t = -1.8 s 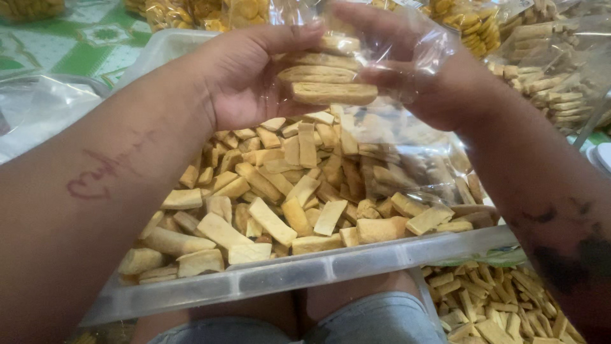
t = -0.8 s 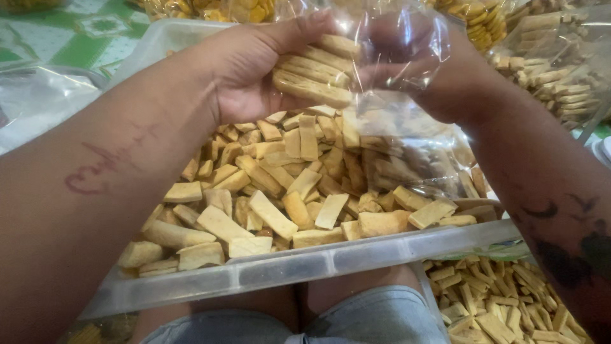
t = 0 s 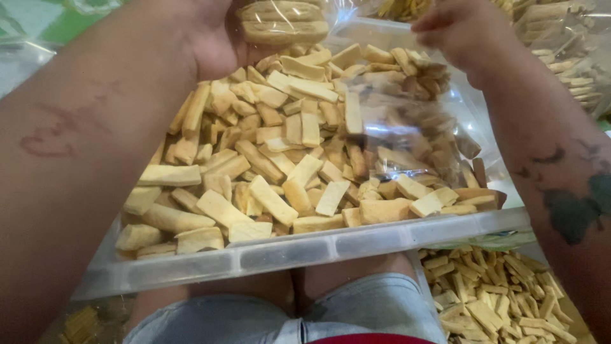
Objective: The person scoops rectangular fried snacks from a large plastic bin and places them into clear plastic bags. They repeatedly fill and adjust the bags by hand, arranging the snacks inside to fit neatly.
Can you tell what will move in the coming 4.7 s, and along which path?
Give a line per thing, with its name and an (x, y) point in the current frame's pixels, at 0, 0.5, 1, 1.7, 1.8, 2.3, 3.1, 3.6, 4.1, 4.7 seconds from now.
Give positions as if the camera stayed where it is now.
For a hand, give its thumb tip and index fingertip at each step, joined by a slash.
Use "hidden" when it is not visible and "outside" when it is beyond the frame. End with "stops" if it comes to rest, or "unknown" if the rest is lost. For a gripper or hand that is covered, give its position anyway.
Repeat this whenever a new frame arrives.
clear plastic bag of stacked rectangular snacks: (289, 19) (304, 36) (294, 8) (326, 26) (327, 33) (306, 25) (295, 20) (296, 19) (312, 17) (311, 24)
rectangular fried snack: hidden (395, 59) (383, 42) outside outside hidden hidden hidden hidden hidden
left hand: outside outside/(305, 11) outside outside outside outside outside outside outside outside
right hand: (418, 37)/(416, 25) (400, 72)/(406, 53) outside outside outside (391, 48)/(383, 41) (393, 77)/(373, 64) outside outside outside

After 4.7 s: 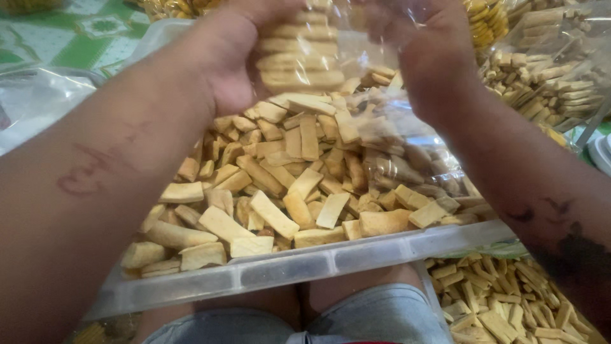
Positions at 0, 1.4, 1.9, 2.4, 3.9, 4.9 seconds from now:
clear plastic bag of stacked rectangular snacks: (307, 50) (298, 68) (269, 82) (287, 108) (312, 104) (325, 89)
rectangular fried snack: hidden hidden (269, 167) (396, 36) (416, 126) (363, 36)
left hand: outside/(304, 17) (287, 22)/(299, 42) (235, 39)/(247, 53) (249, 60)/(271, 74) (287, 56)/(302, 69) (295, 39)/(311, 57)
right hand: (375, 20)/(356, 17) (288, 194)/(252, 170) (306, 204)/(289, 189) (418, 22)/(411, 14) (375, 80)/(359, 87) (391, 45)/(386, 32)

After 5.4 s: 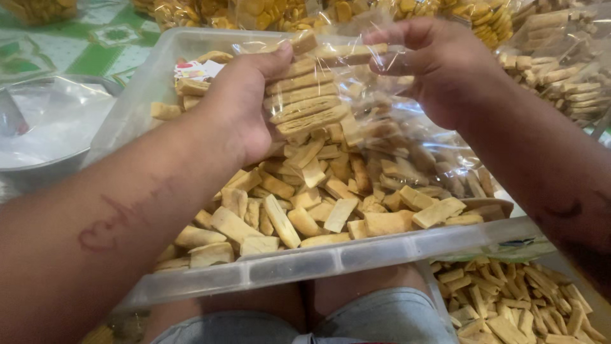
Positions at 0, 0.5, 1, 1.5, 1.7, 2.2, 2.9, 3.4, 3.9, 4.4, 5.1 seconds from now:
clear plastic bag of stacked rectangular snacks: (313, 91) (324, 96) (323, 103) (321, 109) (315, 104) (317, 111) (325, 112) (332, 94) (339, 107) (350, 98) (350, 103)
rectangular fried snack: (351, 53) (353, 44) (344, 61) (335, 75) (328, 72) (329, 78) (325, 79) (327, 62) (333, 76) (338, 74) (337, 80)
left hand: (285, 47)/(302, 63) (301, 51)/(314, 65) (316, 56)/(325, 73) (309, 60)/(320, 73) (300, 62)/(309, 74) (320, 74)/(327, 83) (317, 77)/(324, 89) (303, 50)/(321, 67) (317, 63)/(337, 83) (205, 70)/(197, 60) (205, 69)/(196, 56)
right hand: (385, 55)/(372, 45) (382, 47)/(379, 31) (369, 69)/(367, 58) (353, 85)/(353, 69) (355, 81)/(347, 68) (363, 77)/(354, 73) (353, 72)/(358, 75) (370, 61)/(368, 69) (364, 72)/(362, 85) (376, 58)/(371, 68) (371, 63)/(362, 75)

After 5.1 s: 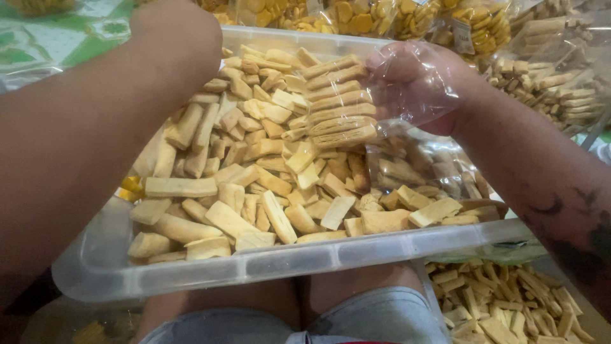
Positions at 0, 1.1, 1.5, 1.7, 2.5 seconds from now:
clear plastic bag of stacked rectangular snacks: (349, 99) (342, 71) (340, 87) (340, 86) (303, 59)
small printed paper label: hidden (333, 64) (341, 68) (345, 72) (263, 177)
left hand: (205, 64)/(195, 51) (343, 57)/(339, 58) (341, 60)/(351, 67) (343, 53)/(351, 65) (294, 41)/(306, 34)
right hand: (371, 59)/(362, 72) (439, 6)/(434, 11) (349, 82)/(361, 54) (359, 61)/(368, 53) (309, 191)/(280, 176)

